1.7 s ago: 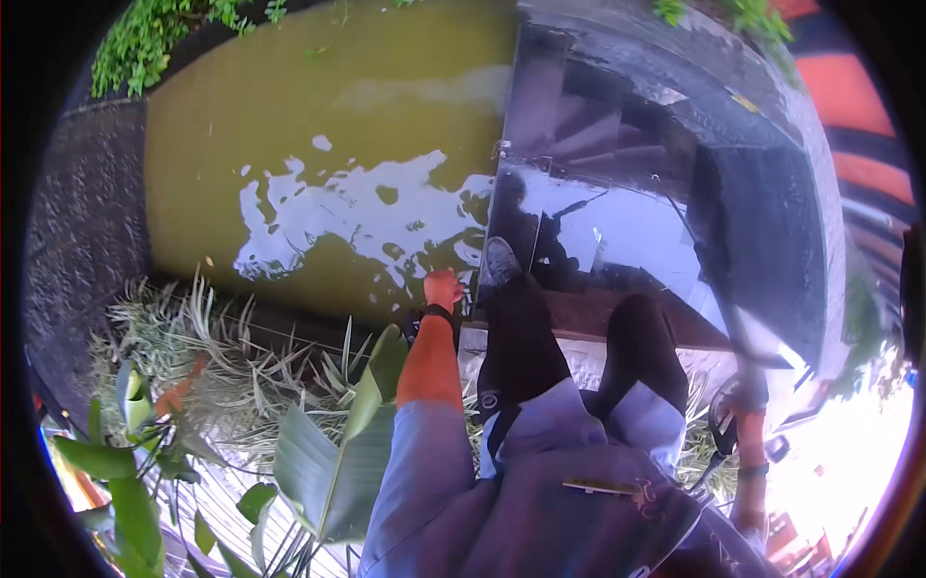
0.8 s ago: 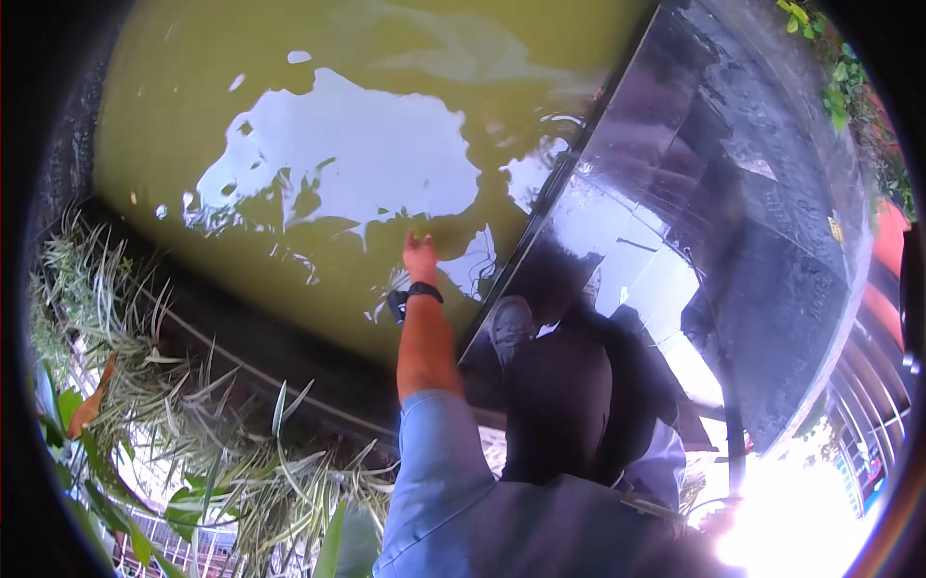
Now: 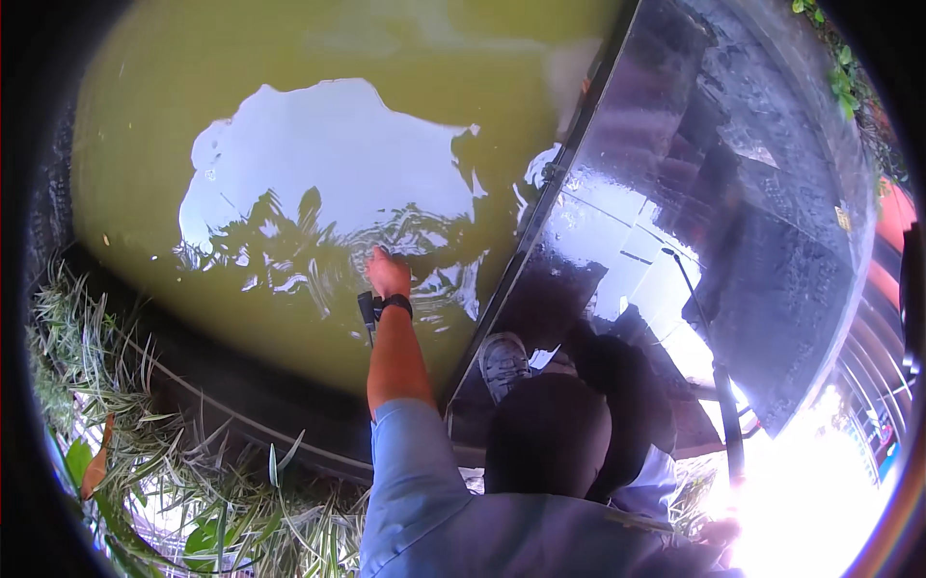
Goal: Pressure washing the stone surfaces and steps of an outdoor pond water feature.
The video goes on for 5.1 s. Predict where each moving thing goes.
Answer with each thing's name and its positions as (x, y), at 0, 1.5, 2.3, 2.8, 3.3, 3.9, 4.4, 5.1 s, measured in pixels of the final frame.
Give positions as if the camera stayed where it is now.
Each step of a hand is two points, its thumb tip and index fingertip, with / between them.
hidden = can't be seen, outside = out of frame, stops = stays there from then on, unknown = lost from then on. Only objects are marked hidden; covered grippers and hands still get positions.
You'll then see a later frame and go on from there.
black pressure washer gun with lance: hidden (729, 386) (722, 390) (735, 395) (739, 419) (745, 403) (745, 403) (721, 383)
left hand: (400, 259)/(380, 248) (404, 258)/(399, 261) (385, 275)/(381, 273) (381, 254)/(377, 239) unknown

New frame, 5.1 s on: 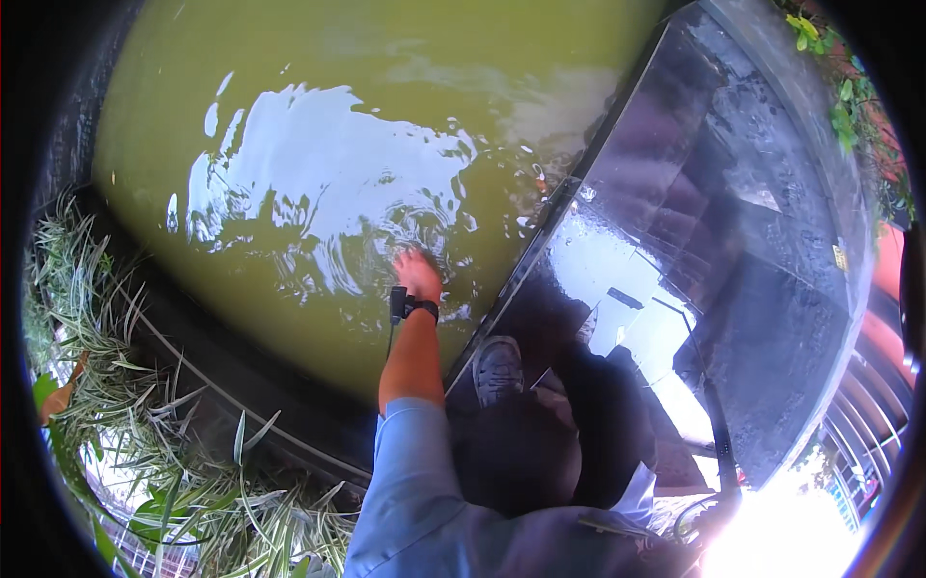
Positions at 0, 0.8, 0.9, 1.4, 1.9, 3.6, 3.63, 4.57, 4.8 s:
left hand: (425, 262)/(416, 251) (442, 269)/(424, 255) (434, 263)/(415, 247) (424, 268)/(407, 247) (427, 279)/(410, 268) (439, 256)/(423, 258) (426, 253)/(408, 256) (399, 265)/(392, 260) (392, 261)/(386, 257)
right hand: (713, 515)/(715, 507) (707, 509)/(712, 502) (705, 509)/(710, 503) (709, 509)/(711, 504) (704, 507)/(708, 502) (698, 517)/(713, 500) (697, 511)/(715, 492) (713, 490)/(727, 470) (715, 487)/(728, 470)

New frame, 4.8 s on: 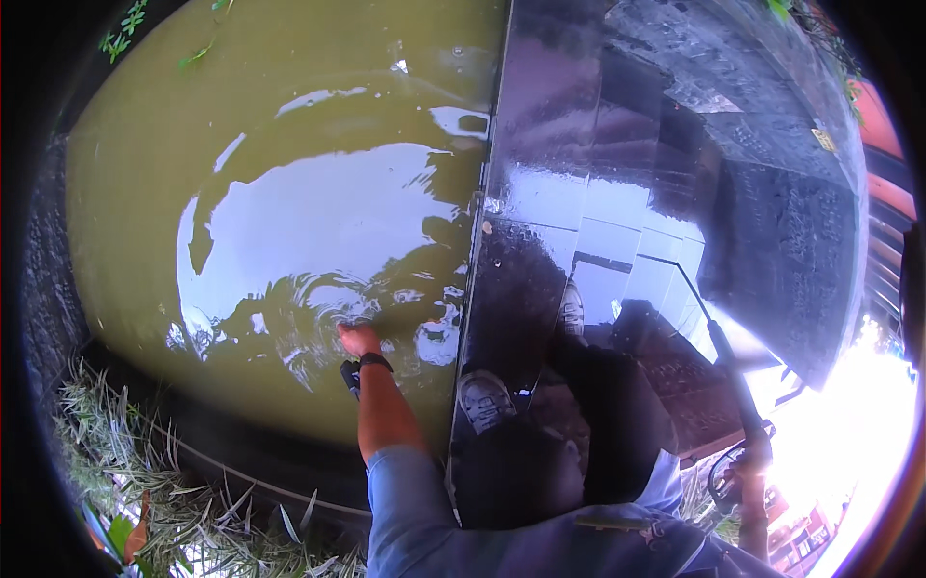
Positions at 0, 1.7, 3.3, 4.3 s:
black pressure washer gun with lance: (729, 358) (709, 347) (765, 397) (759, 387)
left hand: (353, 325)/(349, 322) (354, 219)/(342, 211) unknown
right hand: (745, 449)/(756, 424) (737, 445)/(740, 438) (731, 481)/(728, 478) (763, 490)/(764, 488)

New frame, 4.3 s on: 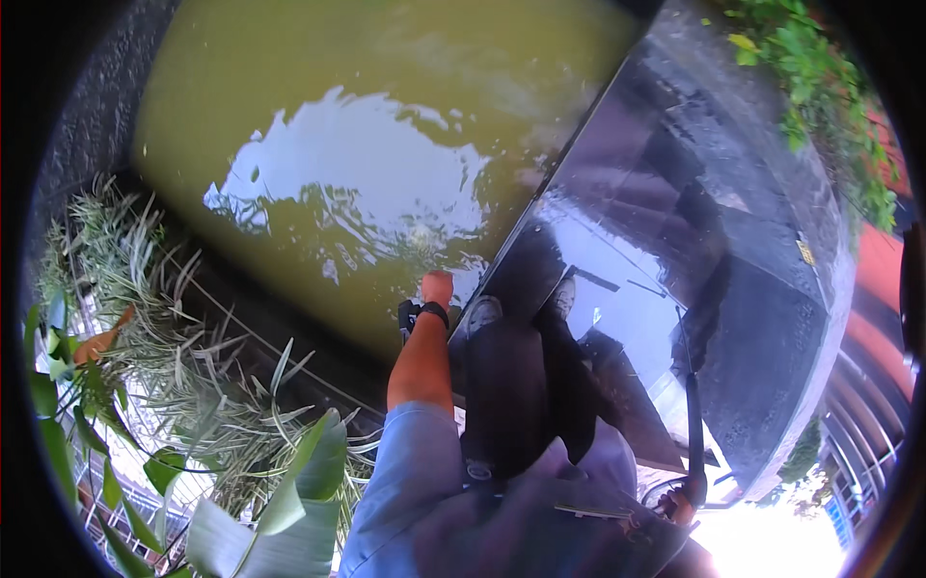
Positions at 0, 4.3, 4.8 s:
black pressure washer gun with lance: (693, 405) hidden (671, 396)
left hand: (452, 276)/(450, 281) (470, 258)/(461, 243) (447, 259)/(436, 246)

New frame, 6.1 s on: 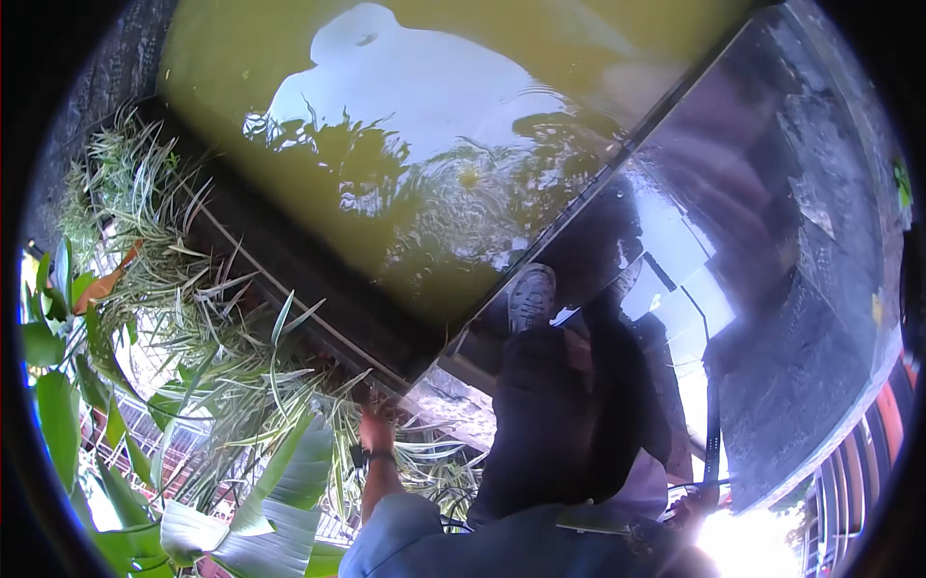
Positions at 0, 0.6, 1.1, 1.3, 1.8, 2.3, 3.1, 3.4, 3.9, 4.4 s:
black pressure washer gun with lance: hidden (701, 407) (703, 400) (702, 401) (704, 426) (707, 426) (720, 460) (725, 469) (705, 444) (698, 433)
left hand: (385, 418)/(375, 409) (557, 163)/(557, 148) (585, 157)/(590, 148) (588, 159)/(590, 153) (408, 272)/(399, 265) (396, 248)/(394, 245) unknown

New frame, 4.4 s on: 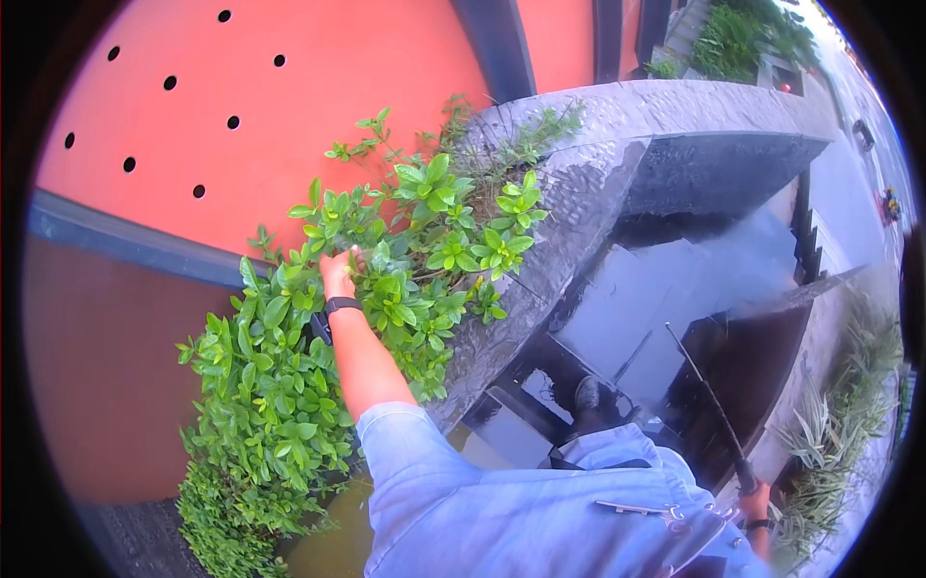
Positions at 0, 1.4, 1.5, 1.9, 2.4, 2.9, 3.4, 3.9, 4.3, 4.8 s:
black pressure washer gun with lance: (719, 412) (705, 421) (707, 423) (696, 415) (714, 404) (740, 412) (719, 429) (705, 399) (688, 389) (724, 431)
left hand: (352, 247)/(341, 245) (428, 288)/(420, 288) (439, 288)/(433, 290) (459, 296)/(449, 290) (610, 349)/(610, 343) (706, 389)/(689, 400) (720, 436)/(717, 439) (699, 399)/(695, 402) (682, 383)/(677, 386) (719, 428)/(714, 435)
right hand: (746, 492)/(755, 479) (737, 497)/(741, 479) (737, 499)/(742, 481) (734, 501)/(738, 485) (741, 481)/(743, 472) (751, 488)/(752, 477) (737, 528)/(743, 520) (722, 493)/(728, 486) (712, 476)/(715, 471) (720, 515)/(723, 512)

